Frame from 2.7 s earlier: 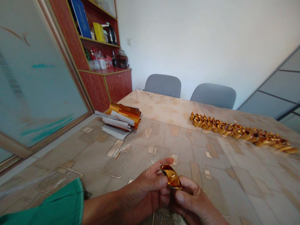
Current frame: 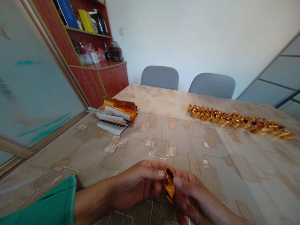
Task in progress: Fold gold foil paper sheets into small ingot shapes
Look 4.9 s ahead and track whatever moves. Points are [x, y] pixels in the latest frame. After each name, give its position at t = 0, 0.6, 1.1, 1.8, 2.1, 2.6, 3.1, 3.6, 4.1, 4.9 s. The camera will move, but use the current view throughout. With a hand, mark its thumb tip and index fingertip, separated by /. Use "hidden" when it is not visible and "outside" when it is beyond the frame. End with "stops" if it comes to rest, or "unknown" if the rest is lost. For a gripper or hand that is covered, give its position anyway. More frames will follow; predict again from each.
folded gold foil ingot: [169, 184] [170, 184] [170, 184] [173, 180] [172, 178] [170, 179] [169, 179] [169, 181] [167, 166] [231, 150]
left hand: [169, 176]/[176, 176] [171, 180]/[179, 179] [170, 177]/[182, 178] [175, 174]/[187, 178] [171, 171]/[181, 175] [169, 171]/[176, 176] [168, 171]/[172, 173] [168, 171]/[171, 171] [163, 161]/[163, 156] [166, 171]/[168, 161]
right hand: [173, 179]/[165, 191] [163, 182]/[159, 182] [167, 179]/[159, 181] [169, 179]/[156, 175] [174, 173]/[162, 179] [173, 171]/[163, 177] [173, 168]/[164, 178] [169, 176]/[165, 182] [166, 180]/[166, 159] [235, 151]/[229, 149]

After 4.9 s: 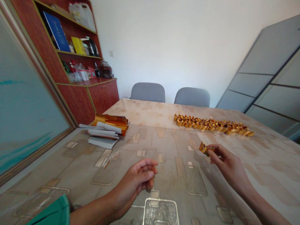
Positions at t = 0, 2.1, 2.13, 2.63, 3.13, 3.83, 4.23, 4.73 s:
folded gold foil ingot: [204, 149] hidden hidden hidden hidden [249, 135] stops
gold foil paper sheet: hidden hidden hidden hidden hidden hidden [160, 152] [179, 155]
left hand: [155, 174]/[157, 166] [144, 161]/[141, 154] [144, 161]/[141, 154] [147, 157]/[147, 156] [111, 120]/[115, 120] unknown
right hand: [208, 150]/[205, 149] [227, 137]/[227, 135] [227, 137]/[227, 134] [229, 138]/[226, 138] unknown

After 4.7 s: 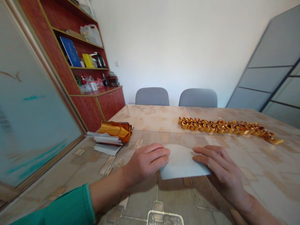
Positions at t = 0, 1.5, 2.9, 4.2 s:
gold foil paper sheet: [183, 162] [174, 181] stops
left hand: [165, 160]/[168, 161] [158, 194]/[172, 187] [168, 207]/[174, 189] [144, 207]/[158, 193]
right hand: [199, 164]/[192, 161] [186, 175]/[192, 182] [187, 171]/[190, 170] [196, 195]/[193, 203]

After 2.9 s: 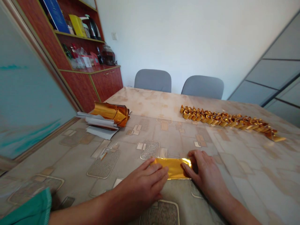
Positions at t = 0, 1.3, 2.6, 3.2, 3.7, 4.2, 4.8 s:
gold foil paper sheet: [172, 169] [171, 169] [165, 166] [164, 166] [165, 167] [164, 168] [163, 168]
left hand: [163, 194]/[170, 177] [138, 193]/[154, 180] [156, 179]/[157, 180] [156, 175]/[154, 177] [158, 170]/[159, 170] [154, 166]/[156, 163] [155, 163]/[157, 162]
right hand: [185, 161]/[188, 160] [193, 186]/[189, 192] [172, 173]/[170, 174] [162, 175]/[162, 181] [161, 177]/[162, 183] [164, 171]/[166, 181] [164, 172]/[164, 179]

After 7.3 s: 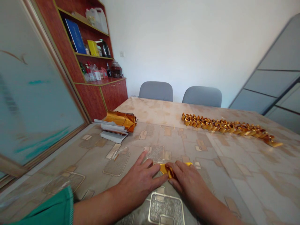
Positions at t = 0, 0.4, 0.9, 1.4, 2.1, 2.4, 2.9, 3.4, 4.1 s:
gold foil paper sheet: [168, 170] [168, 169] [168, 169] [171, 168] [167, 165] [175, 178] [170, 180] [162, 178] [165, 158]
left hand: [159, 183]/[167, 177] [160, 184]/[170, 177] [154, 176]/[164, 168] [168, 173]/[168, 159] [166, 177]/[167, 169] [168, 185]/[171, 170] [164, 175]/[165, 171] [158, 166]/[164, 165] [157, 164]/[158, 167]
right hand: [171, 178]/[165, 169] [175, 178]/[168, 174] [171, 182]/[166, 168] [179, 174]/[173, 177] [166, 162]/[163, 160] [170, 162]/[168, 164] [173, 158]/[171, 159] [170, 176]/[165, 173] [171, 177]/[167, 164]

